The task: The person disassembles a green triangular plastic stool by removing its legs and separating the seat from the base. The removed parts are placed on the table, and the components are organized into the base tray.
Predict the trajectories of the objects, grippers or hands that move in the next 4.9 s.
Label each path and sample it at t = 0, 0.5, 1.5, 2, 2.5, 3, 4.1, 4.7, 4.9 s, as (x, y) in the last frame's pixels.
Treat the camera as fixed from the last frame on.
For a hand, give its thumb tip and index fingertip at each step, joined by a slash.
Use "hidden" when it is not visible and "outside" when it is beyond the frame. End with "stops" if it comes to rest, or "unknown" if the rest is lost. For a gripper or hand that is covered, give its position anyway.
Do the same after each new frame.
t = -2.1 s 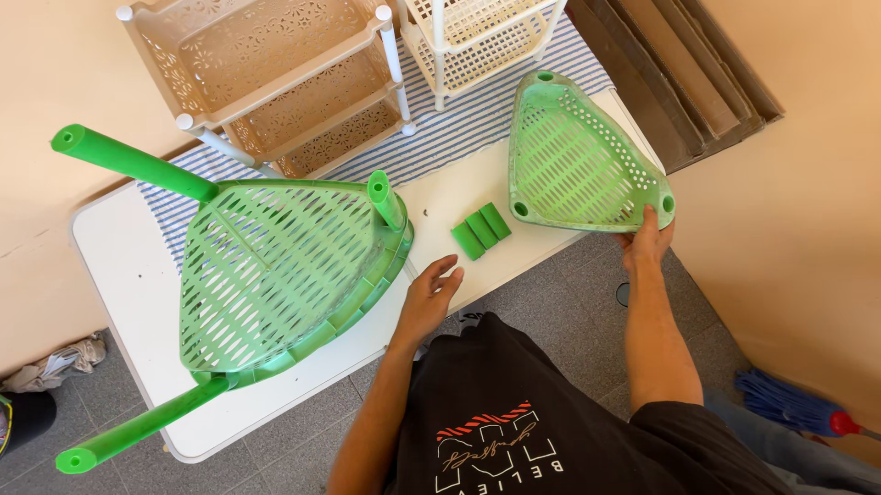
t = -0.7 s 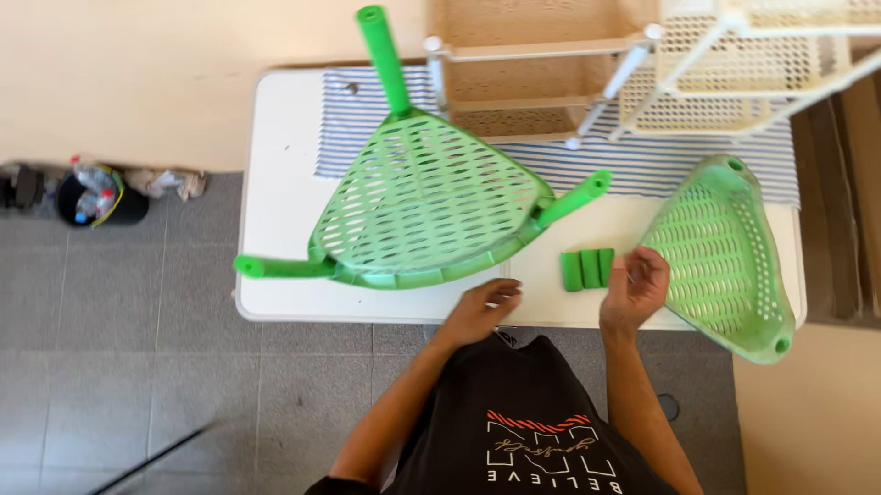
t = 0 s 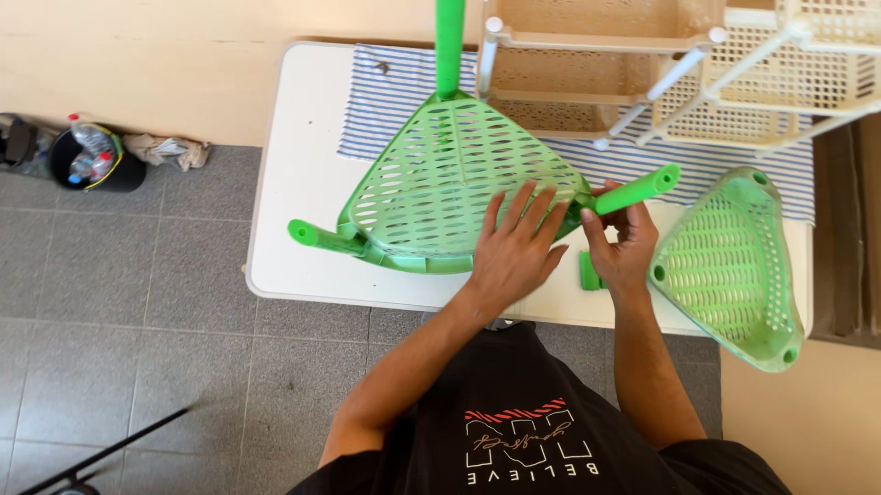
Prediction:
green triangular basket tray: (461, 187) (453, 186) (392, 173) (393, 172) (400, 167) (376, 157) (380, 163) stops
long green plastic leg: (633, 193) (624, 194) (533, 207) (565, 203) (581, 185) (572, 225) (579, 235) (547, 243) (543, 244)
left hand: (561, 248)/(558, 207) (557, 238)/(576, 191) (508, 240)/(513, 181) (510, 238)/(518, 179) (508, 241)/(519, 178) (485, 233)/(496, 171) (577, 237)/(574, 223) (544, 253)/(541, 237) (522, 264)/(517, 248)
right hand: (586, 212)/(606, 186) (579, 213)/(592, 194) (503, 222)/(518, 201) (524, 209)/(538, 189) (551, 216)/(564, 196) (554, 251)/(574, 224) (588, 260)/(564, 247) (537, 267)/(549, 260) (530, 263)/(552, 259)

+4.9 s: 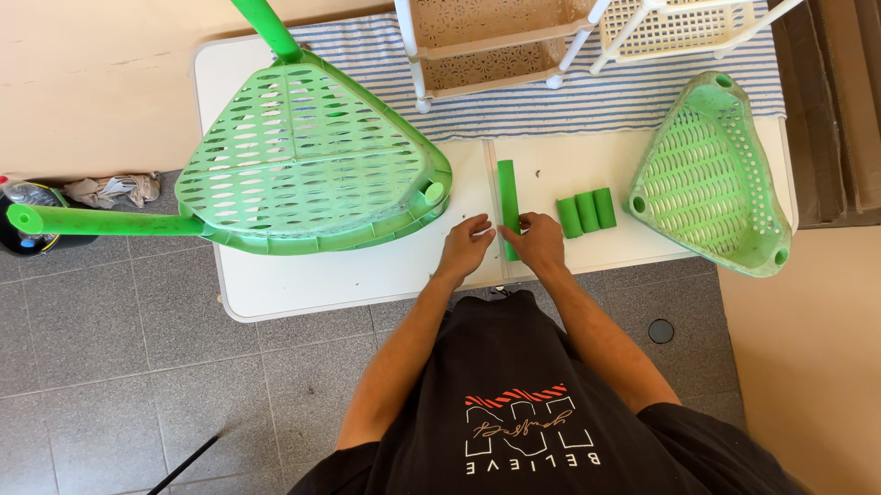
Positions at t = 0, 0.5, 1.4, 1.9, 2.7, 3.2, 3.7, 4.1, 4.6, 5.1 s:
long green plastic leg: (509, 208) (511, 211) (492, 221) stops
long green plastic leg: (101, 223) (101, 223) (101, 223) (120, 207) (57, 187) (193, 186) (335, 158) (410, 141) (509, 174) (482, 207)
left hand: (492, 232)/(485, 216) (484, 244)/(482, 232) (204, 262)/(188, 253) (228, 220)/(199, 206) (214, 244)/(155, 222) (177, 249)/(147, 223) (276, 209)/(243, 181) (343, 194)/(318, 161) (481, 237)/(473, 208) (486, 246)/(472, 228)
right hand: (501, 229)/(523, 219) (501, 235)/(524, 235) (208, 256)/(188, 216) (147, 230)/(158, 209) (82, 208)/(108, 199) (272, 109)/(267, 95) (443, 119)/(433, 83) (510, 117)/(511, 76) (564, 122)/(559, 103) (479, 182)/(484, 152)

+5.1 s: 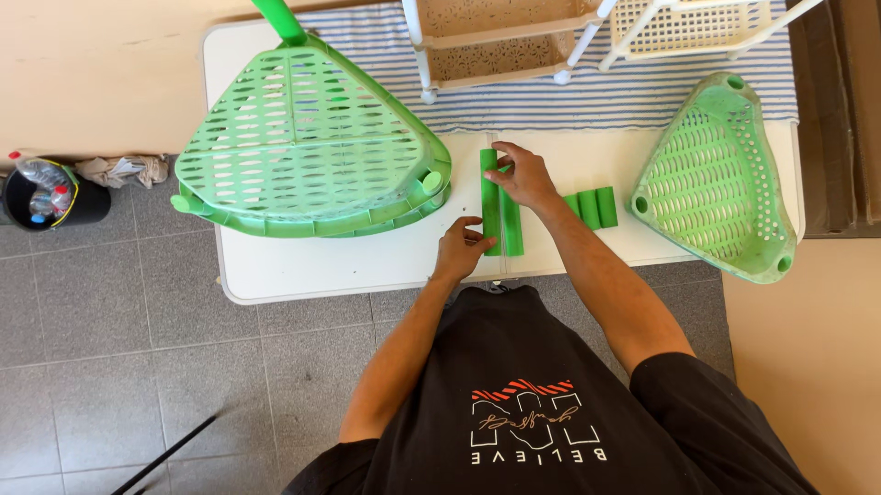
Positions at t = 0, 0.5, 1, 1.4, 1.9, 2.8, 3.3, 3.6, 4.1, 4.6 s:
long green plastic leg: (490, 202) (487, 211) (485, 212) (482, 222) stops
long green plastic leg: (279, 19) (279, 19) (279, 19) (279, 19) (279, 19) outside outside (291, 5) (380, 85) (436, 100)
left hand: (492, 242)/(479, 224) (490, 246)/(477, 230) (490, 246)/(471, 229) (445, 241)/(444, 217) (239, 73)/(220, 56) (286, 28)/(265, 4) (274, 22)/outside (343, 121)/(329, 74) (403, 178)/(398, 132) (465, 201)/(429, 155)
right hand: (487, 176)/(493, 147) (484, 188)/(489, 162) (483, 184)/(490, 157) (451, 112)/(451, 91) (266, 30)/outside outside outside outside outside (477, 17)/outside

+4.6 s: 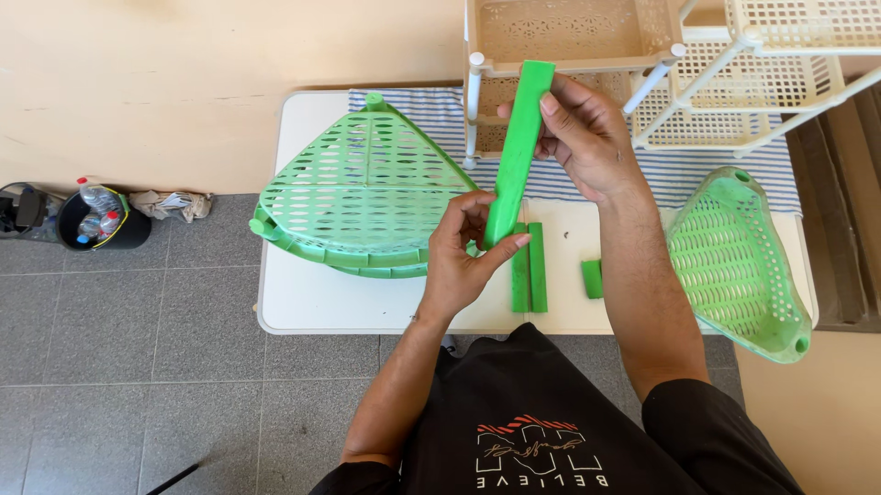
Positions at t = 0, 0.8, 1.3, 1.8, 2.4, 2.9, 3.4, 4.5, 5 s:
long green plastic leg: (519, 154) (576, 221) (559, 247) (558, 247) (540, 263) stops
left hand: (521, 240)/(495, 200) (555, 276)/(543, 248) (550, 311)/(554, 284) (541, 299)/(546, 287) (546, 303)/(543, 279) (443, 279)/(433, 269) (409, 264)/(399, 257) (486, 254)/(478, 236) (485, 258)/(480, 242)
right hand: (550, 99)/(528, 73) (571, 194)/(572, 179) (547, 230)/(552, 212) (540, 234)/(545, 217) (552, 219)/(562, 195) (479, 208)/(480, 184) (464, 241)/(476, 179) (497, 222)/(491, 235) (498, 224)/(492, 242)

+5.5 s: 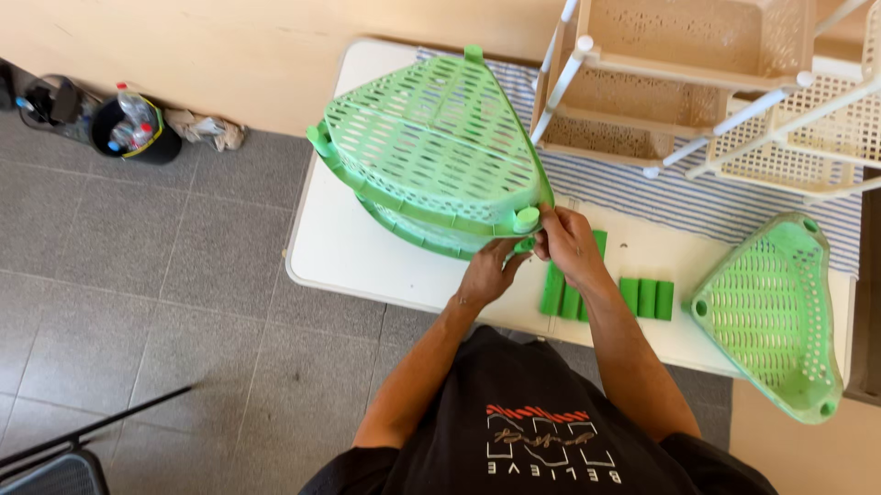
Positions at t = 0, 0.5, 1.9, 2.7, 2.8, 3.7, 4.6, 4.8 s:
green triangular basket tray: (435, 143) (410, 176) (413, 177) (434, 160) (436, 154) (390, 185) (378, 204) (378, 205)
green triangular tray with legs: (434, 231) hidden (401, 268) (399, 237) (398, 239) (434, 260) hidden hidden
left hand: (524, 260)/(521, 241) (480, 275)/(477, 264) (496, 254)/(492, 237) (480, 256)/(482, 246) (480, 255)/(477, 243) (375, 270)/(375, 270) (491, 265)/(489, 249) (493, 268)/(492, 260)
right hand: (543, 209)/(536, 235) (532, 194)/(520, 204) (502, 210)/(496, 225) (491, 233)/(481, 243) (505, 220)/(490, 231) (511, 210)/(519, 226) (483, 217)/(480, 245) (476, 227)/(471, 245)

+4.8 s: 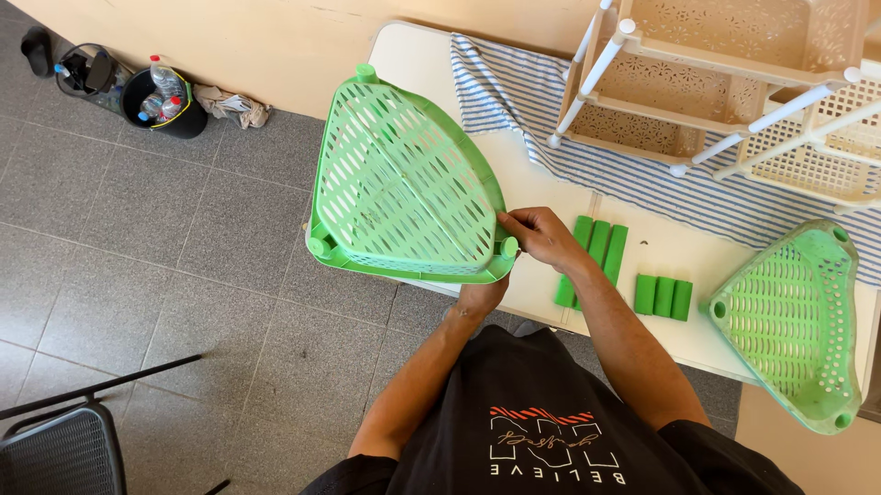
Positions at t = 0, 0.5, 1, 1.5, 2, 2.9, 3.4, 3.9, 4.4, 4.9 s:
green triangular basket tray: (402, 187) (411, 179) (451, 154) (615, 212) (666, 231) (706, 179) (698, 186) (690, 212) (683, 268) (688, 291)
green triangular tray with legs: hidden (412, 273) (400, 254) (415, 208) stops
left hand: (513, 259)/(512, 250) (506, 261)/(505, 248) (474, 271)/(461, 233) (497, 229)/(513, 219) (542, 237)/(565, 199) (548, 194)/(554, 205) (557, 201)/(560, 214) (596, 186)/(594, 157) (622, 193)/(622, 177) (649, 214)/(654, 202)
right hand: (501, 216)/(493, 234) (515, 208)/(501, 230) (561, 207)/(538, 209) (730, 261)/(702, 254) (794, 294)/(765, 286) (811, 275)/(783, 260) (795, 270)/(776, 262) (781, 281)/(761, 282) (740, 357)/(699, 339) (827, 383)/(823, 370)

